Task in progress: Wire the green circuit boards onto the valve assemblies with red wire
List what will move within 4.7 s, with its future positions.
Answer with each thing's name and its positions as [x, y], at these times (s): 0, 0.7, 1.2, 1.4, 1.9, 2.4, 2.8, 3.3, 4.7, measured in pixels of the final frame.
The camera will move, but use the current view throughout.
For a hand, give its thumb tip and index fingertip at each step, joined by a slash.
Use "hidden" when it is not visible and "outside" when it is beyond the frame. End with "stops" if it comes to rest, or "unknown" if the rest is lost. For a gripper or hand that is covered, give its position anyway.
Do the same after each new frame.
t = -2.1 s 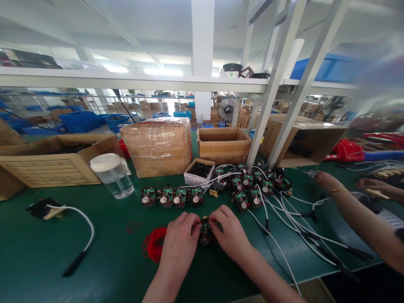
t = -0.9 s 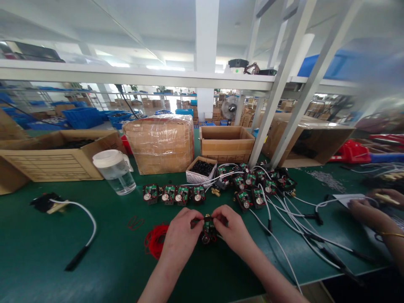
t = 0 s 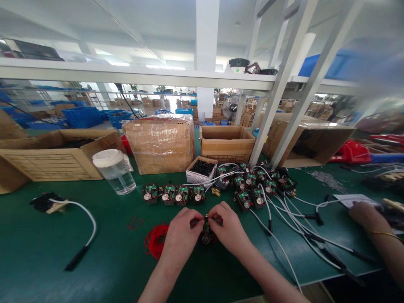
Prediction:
left hand: [200, 220]/[204, 223] [201, 221]/[203, 223] [200, 222]/[203, 223] [200, 220]/[203, 222] [197, 221]/[203, 220] [199, 222]/[203, 221] [199, 222]/[203, 221] [198, 225]/[202, 221] [198, 241]/[202, 220]
right hand: [212, 221]/[209, 220] [215, 216]/[212, 219] [214, 220]/[212, 219] [213, 220]/[212, 219] [212, 219]/[211, 219] [213, 219]/[212, 219] [214, 221]/[211, 219] [216, 225]/[211, 219] [219, 242]/[210, 219]

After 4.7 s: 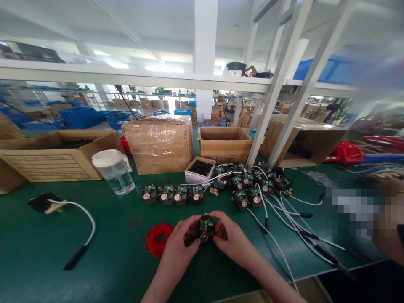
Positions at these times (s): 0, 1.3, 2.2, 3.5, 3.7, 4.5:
left hand: [197, 239]/[200, 219] [205, 219]/[206, 219] [199, 219]/[202, 217] stops
right hand: [217, 240]/[208, 217] [213, 220]/[208, 218] [212, 219]/[209, 219] [209, 220]/[207, 219] [206, 222]/[204, 219] [209, 220]/[207, 218]

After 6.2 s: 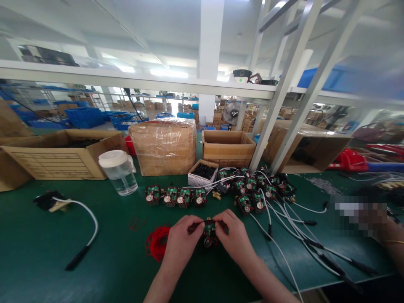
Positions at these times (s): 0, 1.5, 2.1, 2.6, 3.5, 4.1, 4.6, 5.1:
small black twist tie: hidden hidden hidden hidden hidden hidden [212, 185] [219, 245]
left hand: [202, 224]/[205, 226] [202, 224]/[204, 224] [202, 223]/[204, 225] [200, 235]/[202, 221] [202, 258]/[200, 219] [201, 251]/[203, 221] stops
right hand: [219, 224]/[213, 223] [219, 226]/[212, 222] [214, 223]/[211, 223] [221, 237]/[211, 221] [218, 193]/[213, 191] [197, 174]/[199, 171] [212, 186]/[213, 184] [223, 250]/[221, 241]

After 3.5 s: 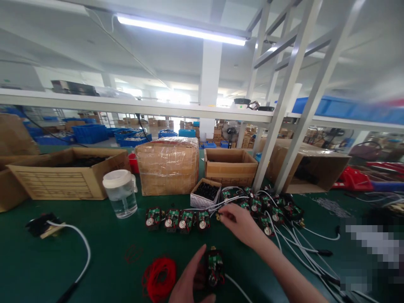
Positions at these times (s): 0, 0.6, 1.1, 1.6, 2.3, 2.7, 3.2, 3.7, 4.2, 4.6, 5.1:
small black twist tie: hidden hidden [217, 208] [228, 284] [229, 279] [225, 277] [221, 271] [219, 269] hidden hidden hidden
left hand: [206, 301]/[204, 248] [206, 290]/[207, 251] [207, 291]/[209, 251] [207, 289]/[208, 251] [209, 288]/[209, 250] [208, 291]/[209, 251] stops
right hand: [223, 217]/[218, 215] [200, 195]/[201, 191] [217, 209]/[217, 206] [233, 291]/[230, 278] [233, 275]/[229, 273] [225, 280]/[226, 280] [225, 275]/[223, 276] [226, 273]/[222, 279] [223, 273]/[222, 278] [225, 271]/[221, 278] [225, 270]/[225, 287]

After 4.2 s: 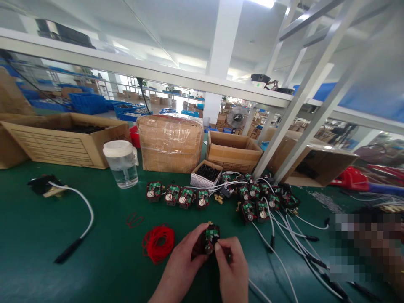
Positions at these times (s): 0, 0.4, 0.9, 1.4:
right hand: [218, 245]/[216, 249] [219, 243]/[215, 248] [220, 243]/[220, 256] [222, 242]/[213, 251]

